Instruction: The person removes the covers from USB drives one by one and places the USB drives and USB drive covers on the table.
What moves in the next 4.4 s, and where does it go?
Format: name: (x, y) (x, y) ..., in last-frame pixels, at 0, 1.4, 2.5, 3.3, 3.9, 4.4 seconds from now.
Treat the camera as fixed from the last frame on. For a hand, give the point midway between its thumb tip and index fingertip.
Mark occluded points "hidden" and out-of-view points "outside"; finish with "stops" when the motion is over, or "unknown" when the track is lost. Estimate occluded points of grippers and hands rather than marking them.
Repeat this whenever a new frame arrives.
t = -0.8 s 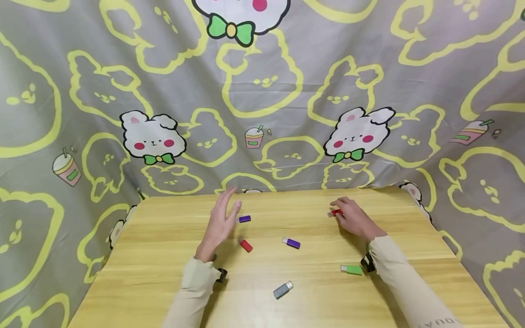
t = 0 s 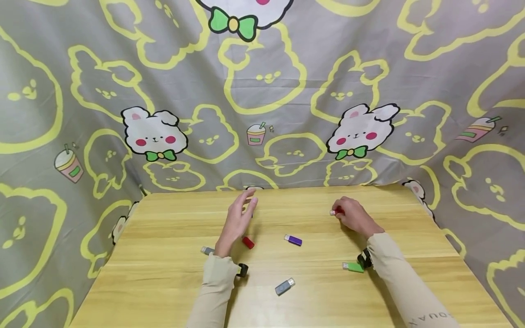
red USB drive: (338, 210) (304, 197) (281, 207) (277, 208) stops
clear USB cap: (332, 212) (298, 195) (276, 203) (273, 206) stops
left hand: (256, 194) (268, 200) (273, 204) stops
right hand: (337, 214) (302, 197) (280, 207) (276, 209) stops

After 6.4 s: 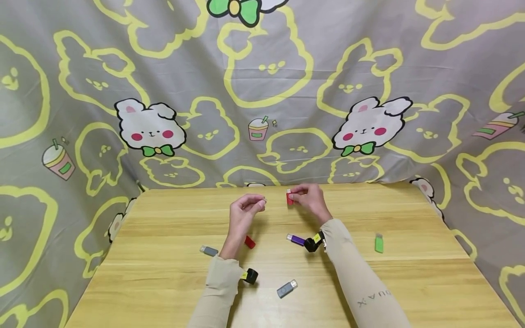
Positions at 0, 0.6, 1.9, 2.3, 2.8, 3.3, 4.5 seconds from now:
clear USB cap: (265, 201) (266, 203) (267, 204) (268, 205) (275, 203) (280, 200) (280, 201)
left hand: (265, 201) (266, 202) (267, 205) (268, 206) (276, 203) (281, 200) (280, 200)
right hand: (291, 196) (291, 197) (298, 198) (303, 202) (308, 204) (315, 206) (323, 208)

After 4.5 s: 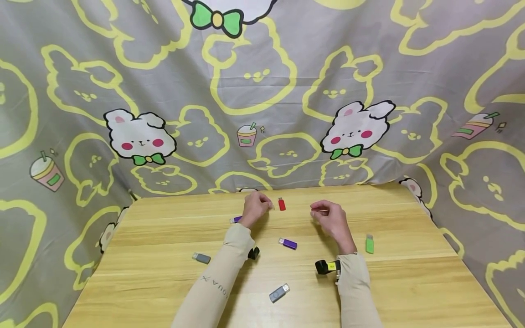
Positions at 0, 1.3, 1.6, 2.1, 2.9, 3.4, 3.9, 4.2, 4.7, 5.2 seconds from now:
purple USB drive: (290, 244) (290, 244) (287, 243) (287, 240) (283, 220) (281, 215) (278, 215) stops
clear USB cap: (281, 241) (281, 241) (281, 241) (283, 240) (278, 219) (276, 215) (274, 214) stops
left hand: (271, 204) (256, 206) (257, 209) (260, 209) (267, 211) (269, 211) (274, 215) stops
right hand: (314, 211) (290, 236) (288, 244) (288, 245) (282, 221) (280, 217) stops

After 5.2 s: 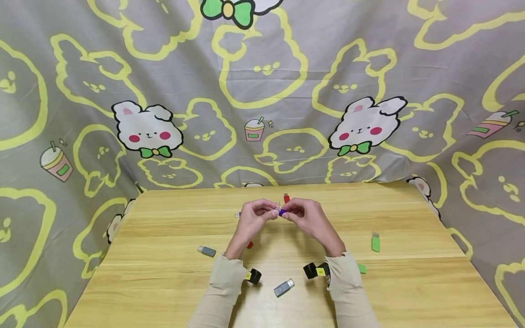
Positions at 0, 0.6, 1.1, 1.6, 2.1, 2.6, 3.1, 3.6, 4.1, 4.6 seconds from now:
purple USB drive: (282, 212) (282, 214) (283, 214) (295, 213) (297, 209) (302, 207) (310, 195) (308, 191) (310, 196) (311, 198)
clear USB cap: (277, 210) (277, 211) (278, 212) (262, 204) (267, 205) stops
left hand: (279, 212) (279, 212) (279, 212) (264, 203) (266, 206) stops
right hand: (282, 214) (283, 216) (283, 217) (295, 216) (297, 210) (304, 206) (311, 194) (310, 189) (312, 194) (312, 196)

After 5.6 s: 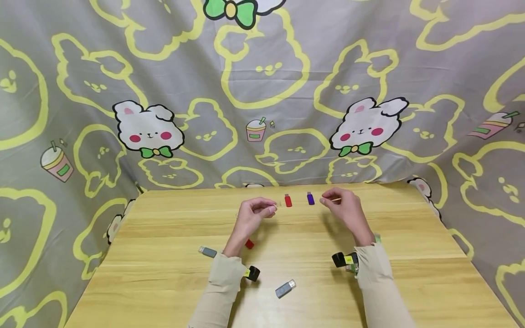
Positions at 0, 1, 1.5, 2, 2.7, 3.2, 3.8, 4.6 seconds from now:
clear USB cap: (276, 207) (298, 196) (303, 199) stops
clear USB cap: (377, 236) (377, 236) (377, 236) (377, 236) (377, 236) (377, 236) (375, 231) (372, 224)
left hand: (275, 208) (299, 196) (304, 199) (302, 202) (287, 190) (263, 194) (257, 195) (261, 198)
right hand: (324, 199) (347, 201) (374, 204) (383, 207) (382, 208) (378, 216) (381, 238) (376, 229)

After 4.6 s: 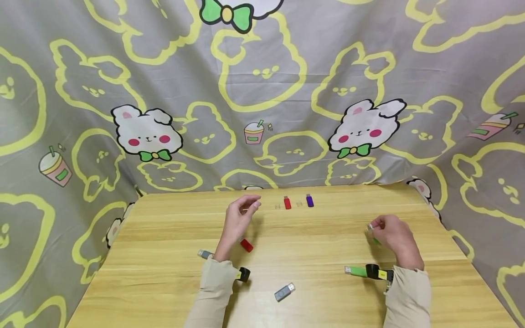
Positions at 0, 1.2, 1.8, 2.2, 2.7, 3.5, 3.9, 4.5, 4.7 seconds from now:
green USB drive: (375, 234) (325, 209) (302, 211) (293, 215) (290, 215) (293, 216) (303, 213) (297, 218) (288, 212)
clear USB cap: (371, 226) (320, 205) (298, 209) (288, 212) (286, 214) (279, 212) (265, 207) (261, 207) (258, 205)
left hand: (260, 201) (272, 207) (281, 210) (286, 213) (286, 215) (278, 212) (265, 206) (261, 207) (258, 205)
right hand: (375, 231) (323, 206) (302, 211) (293, 215) (290, 217) (295, 217) (305, 214) (297, 216) (288, 210)

